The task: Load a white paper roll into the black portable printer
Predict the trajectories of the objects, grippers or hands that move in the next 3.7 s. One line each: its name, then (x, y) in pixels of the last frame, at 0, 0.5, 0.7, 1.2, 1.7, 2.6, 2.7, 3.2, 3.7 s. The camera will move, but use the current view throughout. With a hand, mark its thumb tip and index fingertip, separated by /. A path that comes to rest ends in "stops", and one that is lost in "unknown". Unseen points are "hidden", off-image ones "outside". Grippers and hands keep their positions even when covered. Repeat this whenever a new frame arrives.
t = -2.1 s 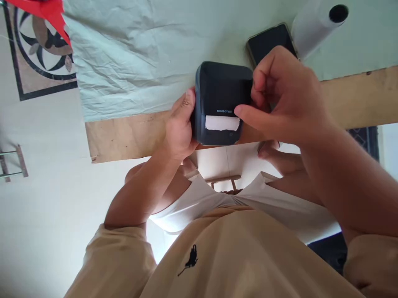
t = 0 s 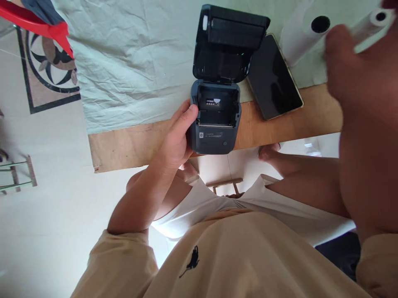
white paper roll with wide black core: (303, 35) (318, 27) (316, 25) (277, 45) (297, 54) (215, 117) (214, 118) hidden hidden
left hand: (186, 92)/(213, 103) (194, 98)/(210, 107) (193, 101)/(210, 108) (195, 101)/(208, 106) (193, 101)/(209, 107) (200, 114)/(201, 95) (210, 123)/(196, 88) (212, 135)/(194, 87) (204, 113)/(207, 107)

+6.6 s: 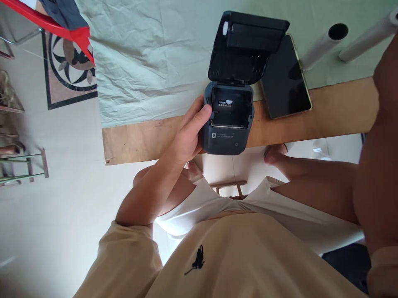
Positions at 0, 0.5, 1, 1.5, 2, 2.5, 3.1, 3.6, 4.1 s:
black portable printer: (228, 116) (228, 116) (228, 116) (225, 118) (226, 119) (229, 116) (223, 117) (224, 111) (220, 110)
white paper roll with narrow core: (370, 38) (331, 61) (290, 84) (235, 100) (228, 118) (231, 121) hidden hidden (223, 123)
left hand: (208, 97)/(222, 106) (209, 102)/(222, 103) (206, 99)/(222, 101) (208, 99)/(221, 103) (220, 117)/(221, 100) (226, 129)/(219, 104) (216, 118)/(216, 96) (196, 91)/(221, 95) (195, 92)/(215, 96)

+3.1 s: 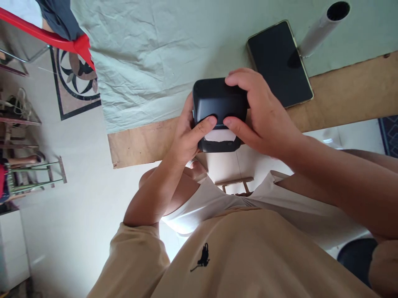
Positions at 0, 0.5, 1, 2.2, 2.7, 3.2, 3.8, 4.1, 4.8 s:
black portable printer: (220, 114) (220, 108) (216, 106) (223, 114) (223, 111) (223, 111) (223, 113) (224, 111) (220, 114)
white paper roll with wide black core: (324, 29) (324, 29) (324, 29) (324, 29) (324, 29) (324, 29) (334, 37) (337, 19) (232, 86)
white paper roll with narrow core: hidden hidden (218, 121) hidden hidden hidden hidden hidden (340, 45)
left hand: (212, 115)/(211, 93) (190, 89)/(217, 91) (190, 91)/(209, 93) (203, 98)/(219, 100) (205, 100)/(217, 101) (199, 97)/(220, 100) (204, 99)/(218, 102) (205, 105)/(217, 103) (209, 117)/(211, 90)
right hand: (225, 119)/(219, 81) (235, 110)/(231, 73) (236, 106)/(242, 79) unknown

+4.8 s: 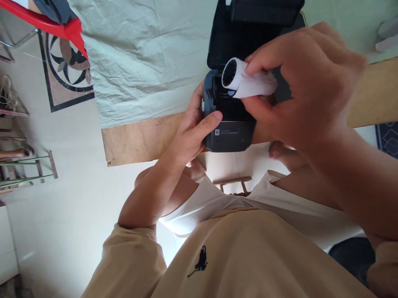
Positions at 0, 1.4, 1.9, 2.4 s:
black portable printer: (229, 112) (233, 109) (242, 103) (238, 102)
left hand: (218, 115)/(219, 84) (213, 114)/(221, 96) (230, 104)/(232, 92) (226, 91)/(227, 89)
right hand: (256, 89)/(252, 73) (239, 124)/(244, 64) (251, 117)/(260, 54) (243, 114)/(253, 54)

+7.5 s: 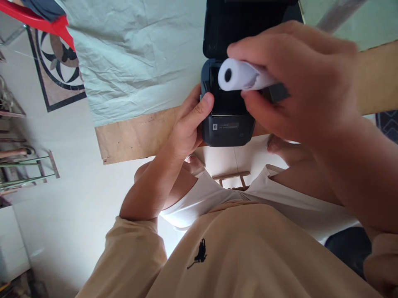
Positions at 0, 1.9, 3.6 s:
white paper roll with narrow core: (246, 75) hidden (235, 91)
left hand: (209, 85)/(224, 93) (216, 95)/(219, 89) (210, 83)/(224, 81)
right hand: (251, 91)/(231, 52) (234, 109)/(231, 62) (275, 57)/(265, 53)

